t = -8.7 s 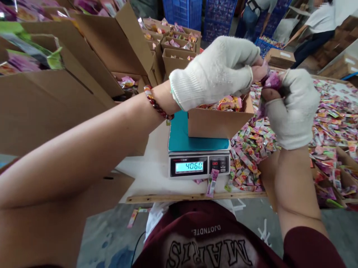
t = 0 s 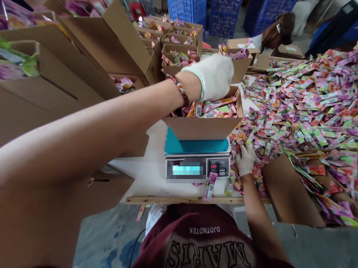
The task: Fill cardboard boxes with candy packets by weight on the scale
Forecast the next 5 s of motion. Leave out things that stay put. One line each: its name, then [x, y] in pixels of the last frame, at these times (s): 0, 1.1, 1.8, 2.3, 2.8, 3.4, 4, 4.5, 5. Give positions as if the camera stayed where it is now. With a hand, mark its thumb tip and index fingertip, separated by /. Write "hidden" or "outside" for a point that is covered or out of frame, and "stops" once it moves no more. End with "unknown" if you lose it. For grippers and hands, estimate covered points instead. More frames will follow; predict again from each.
open cardboard box of candy: [205, 117] [205, 117] [205, 117] [205, 117] [205, 117] [205, 117] [193, 92] [175, 79] [170, 82]
open cardboard box of candy: [302, 191] [302, 191] [302, 191] [302, 191] [302, 191] [302, 191] [302, 191] [302, 191] [242, 111]
left hand: [221, 89]/[218, 90] [278, 78]/[266, 67] [190, 92]/[203, 92] [184, 90]/[192, 96] [217, 78]/[217, 79] [202, 89]/[194, 93] [191, 91]/[194, 78] [186, 80]/[179, 77] [158, 79]/[163, 72]
right hand: [239, 154]/[239, 146] [239, 154]/[239, 146] [239, 153]/[239, 145] [238, 153]/[239, 146] [239, 154]/[240, 145] [239, 153]/[240, 145] [238, 157]/[237, 148] [287, 183]/[290, 168] [234, 128]/[234, 119]

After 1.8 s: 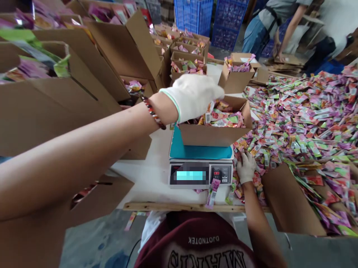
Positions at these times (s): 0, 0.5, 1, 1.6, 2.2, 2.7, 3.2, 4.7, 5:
open cardboard box of candy: [215, 125] [215, 125] [215, 125] [215, 125] [202, 99] [183, 86] [180, 88] stops
open cardboard box of candy: [302, 199] [302, 199] [302, 199] [302, 199] [302, 199] [302, 199] [251, 121] [208, 124] [208, 124]
left hand: [205, 100]/[214, 101] [197, 99]/[203, 104] [233, 91]/[230, 91] [216, 99]/[207, 101] [201, 99]/[204, 87] [194, 88]/[187, 84] [173, 86]/[176, 79] [164, 173]/[164, 166] [162, 173]/[163, 166]
right hand: [240, 161]/[240, 153] [239, 161]/[239, 154] [239, 161]/[240, 152] [240, 161]/[240, 152] [240, 164]/[239, 155] [289, 191]/[291, 177] [245, 137]/[244, 128] [265, 148]/[267, 135] [225, 107]/[228, 101]

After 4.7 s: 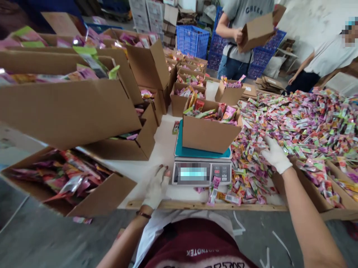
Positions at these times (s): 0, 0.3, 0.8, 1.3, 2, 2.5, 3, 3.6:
open cardboard box of candy: [211, 128] [211, 128] [211, 128] [211, 128] [211, 128] [211, 128] [211, 128] [185, 102]
pink candy packet: hidden [229, 112] [269, 99] hidden hidden hidden hidden hidden
long purple candy packet: hidden hidden [228, 116] [228, 116] [259, 105] [245, 102] [216, 114] hidden
left hand: [167, 173]/[167, 169] [165, 174]/[165, 169] [166, 175]/[167, 169] [166, 174]/[166, 169] [166, 175]/[167, 170] [166, 175]/[166, 170] [165, 176]/[165, 170] [163, 182]/[164, 172]
right hand: [258, 148]/[259, 137] [225, 111]/[227, 107] [275, 97]/[280, 96] [238, 105]/[239, 101] [277, 93]/[276, 96] [263, 90]/[263, 93] [227, 110]/[224, 99] [194, 101]/[193, 97]

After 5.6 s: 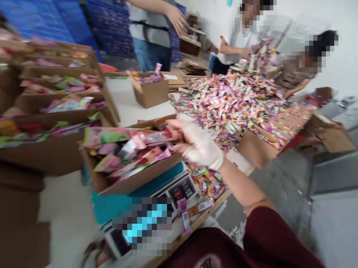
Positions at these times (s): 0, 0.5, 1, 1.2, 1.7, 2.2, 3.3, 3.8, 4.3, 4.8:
open cardboard box of candy: [133, 156] [145, 152] stops
handful of pink and silver candy packets: hidden hidden hidden [145, 136] [214, 96] hidden hidden hidden hidden hidden
handful of pink and orange candy packets: hidden hidden hidden hidden hidden [160, 128] [210, 127] hidden hidden hidden
right hand: [175, 147]/[168, 129] [210, 151]/[207, 144] [137, 153]/[132, 127] [142, 142]/[131, 128] [217, 96]/[215, 85] [156, 134]/[152, 126] [213, 102]/[215, 89] unknown

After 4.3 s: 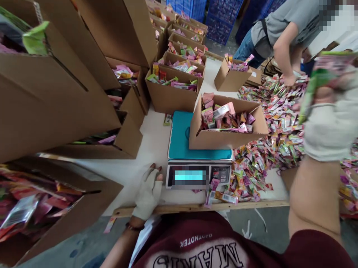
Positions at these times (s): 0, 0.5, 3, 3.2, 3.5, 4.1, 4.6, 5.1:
open cardboard box of candy: hidden hidden [296, 124] [210, 124] [213, 121] stops

